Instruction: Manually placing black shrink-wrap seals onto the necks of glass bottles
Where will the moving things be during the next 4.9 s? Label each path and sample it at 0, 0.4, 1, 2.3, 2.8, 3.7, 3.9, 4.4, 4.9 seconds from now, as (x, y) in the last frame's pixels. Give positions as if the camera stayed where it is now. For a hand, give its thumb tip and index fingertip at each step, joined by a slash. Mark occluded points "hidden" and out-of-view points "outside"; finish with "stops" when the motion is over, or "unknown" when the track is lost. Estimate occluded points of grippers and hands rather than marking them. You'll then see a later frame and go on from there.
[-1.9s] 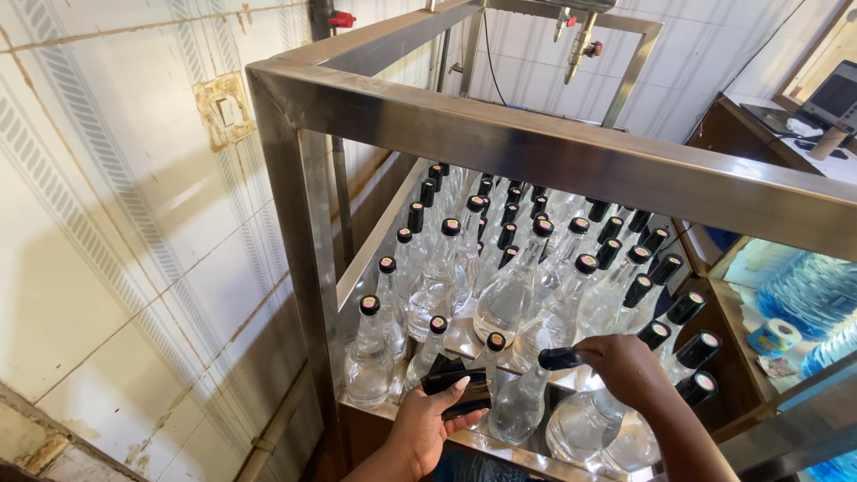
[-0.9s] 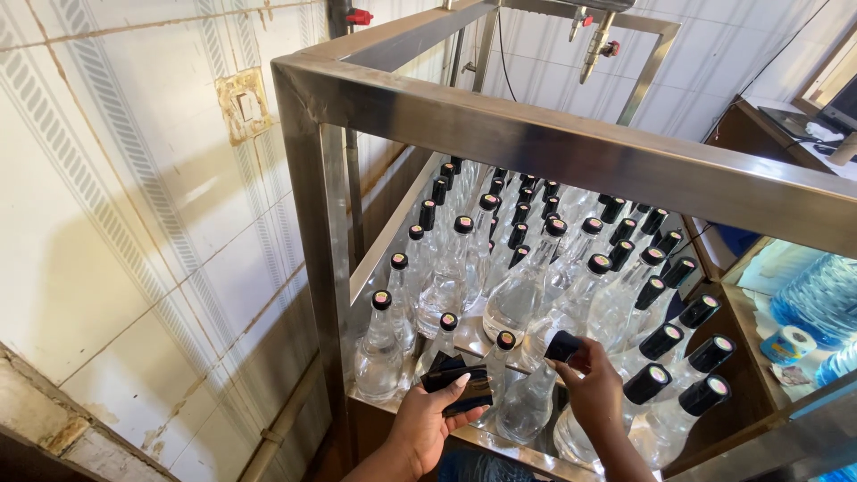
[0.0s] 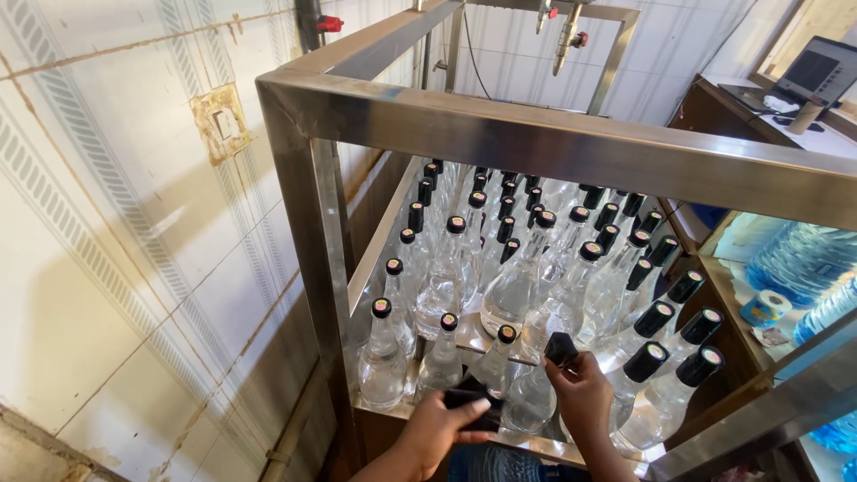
bunch of black shrink seals: (473, 403) (526, 410) (529, 415) (490, 372) (467, 366) (431, 358) (430, 355) (427, 357) (423, 360)
black shrink seal: (560, 349) (559, 366) (559, 370) hidden (566, 359) stops
black shrink seal: hidden hidden hidden (524, 363) (546, 335) (524, 329) (528, 331) (512, 335) (503, 349)
left hand: (485, 407)/(484, 392) (538, 424)/(542, 378) (537, 422)/(541, 409) (501, 372)/(498, 366) (476, 361)/(470, 357) (437, 355)/(436, 349) (436, 352)/(437, 348) (433, 354)/(432, 350) (431, 356)/(430, 351)
right hand: (546, 362)/(561, 359) (543, 376)/(555, 365) (542, 378)/(548, 365) (532, 364)/(536, 358) (562, 334)/(548, 327) (542, 326)/(535, 314) (549, 331)/(538, 316) (520, 332)/(497, 317) (503, 370)/(493, 339)

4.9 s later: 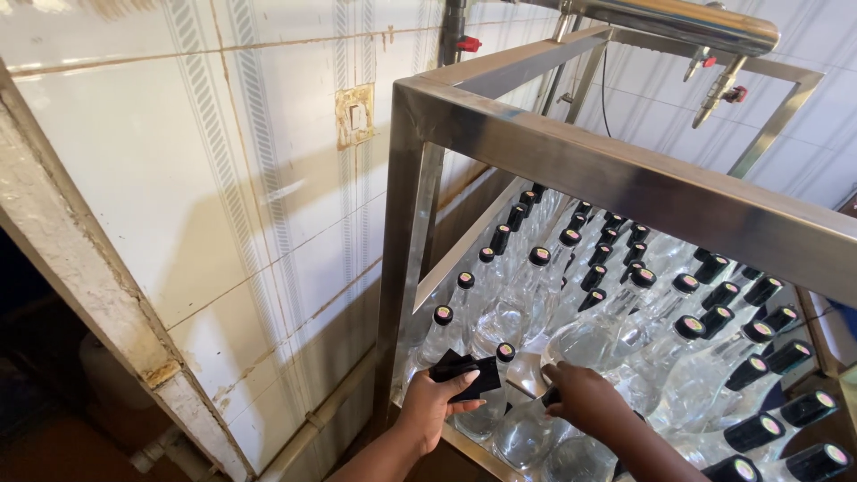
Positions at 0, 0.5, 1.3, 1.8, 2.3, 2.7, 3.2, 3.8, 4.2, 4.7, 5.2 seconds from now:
bunch of black shrink seals: (466, 375) (475, 385) (481, 385) (495, 393) (503, 394) (499, 396) (497, 401) (496, 410) (492, 416) (466, 374) (436, 373)
black shrink seal: hidden (499, 383) (509, 389) (553, 352) (528, 353) (512, 346) (516, 363) (508, 367) (506, 362) stops
black shrink seal: hidden hidden hidden hidden hidden hidden hidden hidden hidden (491, 384) (469, 369)
left hand: (475, 374)/(475, 369) (491, 389)/(489, 382) (495, 386)/(491, 381) (502, 400)/(503, 397) (507, 397)/(515, 388) (506, 401)/(513, 393) (504, 409)/(509, 381) (501, 412)/(502, 374) (499, 416)/(494, 381) (487, 373)/(488, 371) (451, 372)/(448, 368)
right hand: (546, 418)/(545, 382) (514, 388)/(510, 388) (518, 390)/(523, 396) (582, 361)/(575, 349) (551, 354)/(542, 342) (521, 351)/(518, 334) (515, 381)/(504, 349) (510, 380)/(502, 360) (506, 369)/(508, 343) (496, 379)/(509, 377) (479, 365)/(488, 361)

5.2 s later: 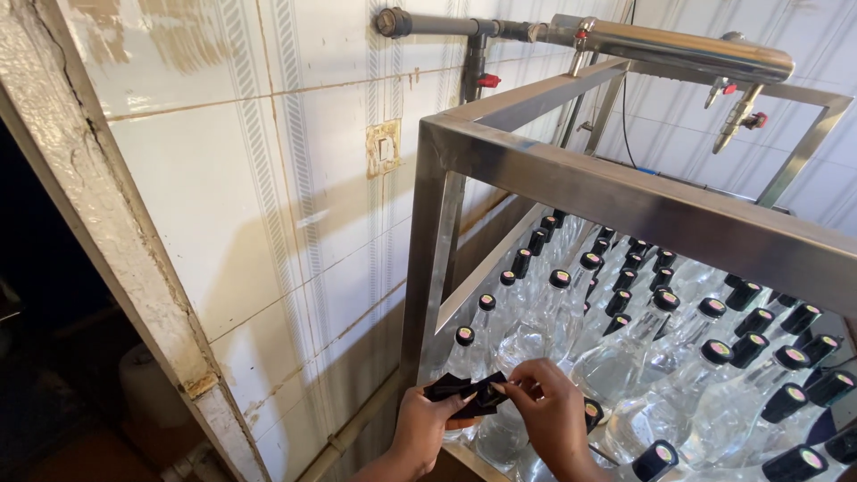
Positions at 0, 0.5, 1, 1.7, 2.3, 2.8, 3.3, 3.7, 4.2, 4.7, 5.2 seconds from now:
bunch of black shrink seals: (455, 395) (432, 380) (432, 384) (423, 381) (411, 385) (411, 384) (413, 386) (417, 383) (419, 384) (412, 381) (414, 370)
black shrink seal: (489, 391) (494, 363) (477, 330) (478, 329) (501, 327) (483, 329) (481, 325) (462, 324) (468, 326) (478, 335) (470, 342)
left hand: (470, 394)/(468, 390) (441, 378)/(441, 372) (442, 381)/(447, 375) (432, 377)/(439, 371) (422, 380)/(429, 373) (422, 380)/(430, 373) (423, 381)/(430, 373) (428, 379)/(434, 370) (429, 377)/(436, 371) (420, 373)/(427, 369) (420, 362)/(421, 369)
right hand: (498, 387)/(508, 383) (523, 378)/(504, 361) (496, 327)/(485, 321) (503, 328)/(495, 319) (519, 326)/(510, 318) (510, 327)/(499, 317) (502, 317)/(495, 309) (471, 322)/(462, 304) (460, 349)/(465, 293) (454, 352)/(494, 315) (460, 358)/(471, 350)

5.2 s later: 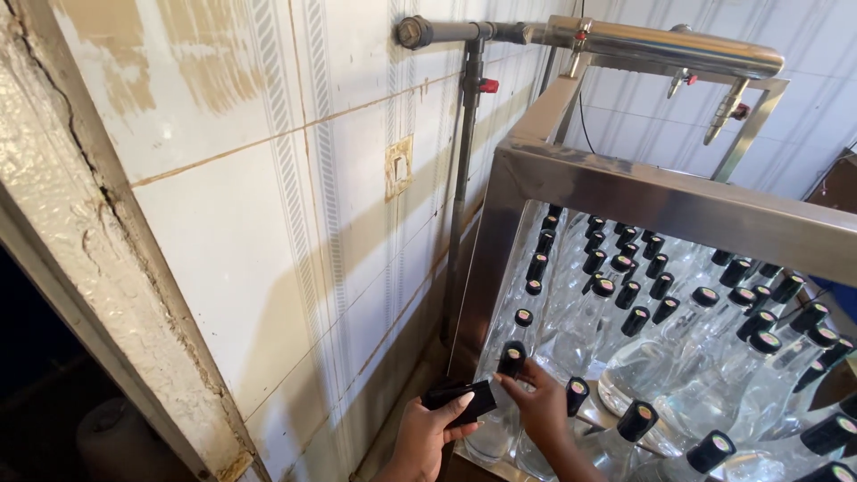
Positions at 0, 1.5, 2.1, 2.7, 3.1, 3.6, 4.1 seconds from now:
bunch of black shrink seals: (461, 402) (544, 423) (493, 401) (404, 359) (415, 341) (434, 322) (459, 294)
black shrink seal: hidden (573, 417) (566, 338) (524, 311) (536, 315) (523, 312) (517, 332)
left hand: (468, 393)/(467, 399) (556, 416)/(551, 404) (503, 395)/(497, 385) (411, 354)/(417, 343) (420, 335)/(425, 327) (437, 312)/(447, 307) (485, 304)/(472, 313)
right hand: (499, 378)/(506, 367) (589, 420)/(593, 414) (588, 337)/(577, 324) (541, 306)/(531, 302) (554, 312)/(547, 307) (527, 322)/(506, 303) (510, 345)/(514, 299)

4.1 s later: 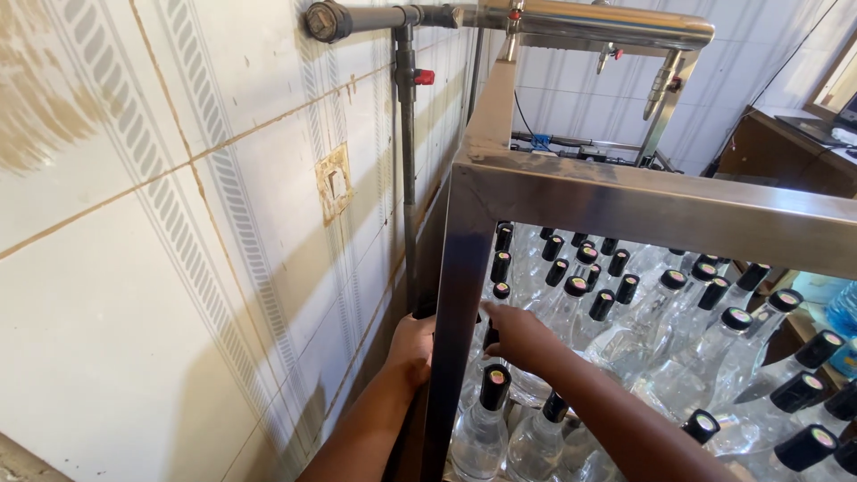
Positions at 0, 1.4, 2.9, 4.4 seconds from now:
black shrink seal: hidden (484, 308) (516, 280) hidden
left hand: (454, 316)/(443, 328) (445, 316)/(425, 303) (432, 304)/(428, 295) (423, 304)/(423, 298)
right hand: (486, 354)/(483, 303) (486, 307)/(486, 308) (546, 271)/(526, 275) (485, 257)/(488, 250)

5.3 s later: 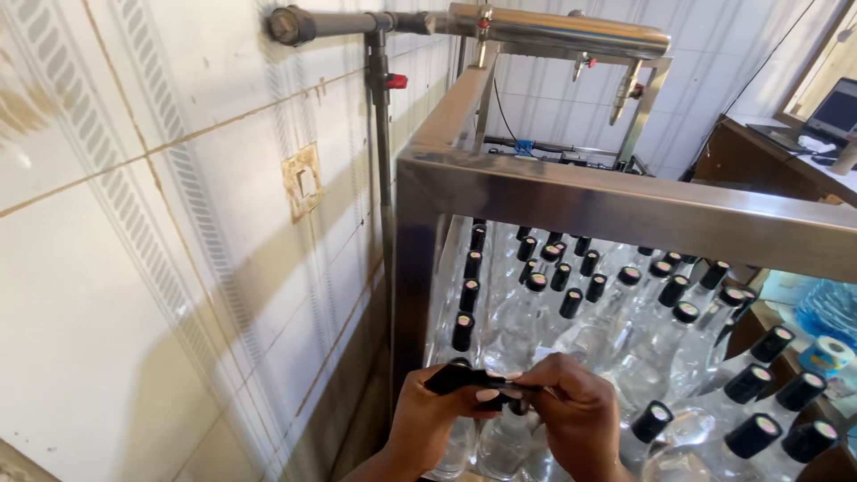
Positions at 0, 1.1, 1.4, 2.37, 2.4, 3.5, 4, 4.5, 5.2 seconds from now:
bunch of black shrink seals: (465, 386) (495, 387) (490, 367) (477, 349) (476, 349) (483, 352) (488, 349) (502, 355) (516, 350)
black shrink seal: (505, 386) (596, 304) (556, 274) (541, 274) (539, 274) (544, 274) (532, 291) stops
black shrink seal: hidden hidden hidden hidden hidden hidden hidden (529, 354) (548, 348)
left hand: (492, 391)/(489, 379) (505, 373)/(502, 364) (491, 355)/(499, 349) (480, 337)/(491, 331) (479, 337)/(492, 331) (487, 339)/(498, 337) (493, 337)/(494, 336) (523, 349)/(523, 350) (527, 345)/(531, 344)
right hand: (514, 386)/(516, 382) (609, 298)/(597, 287) (577, 270)/(561, 262) (565, 265)/(545, 253) (560, 264)/(542, 252) (520, 287)/(551, 253) (529, 303)/(544, 290) (531, 351)/(539, 349) (564, 362)/(553, 349)

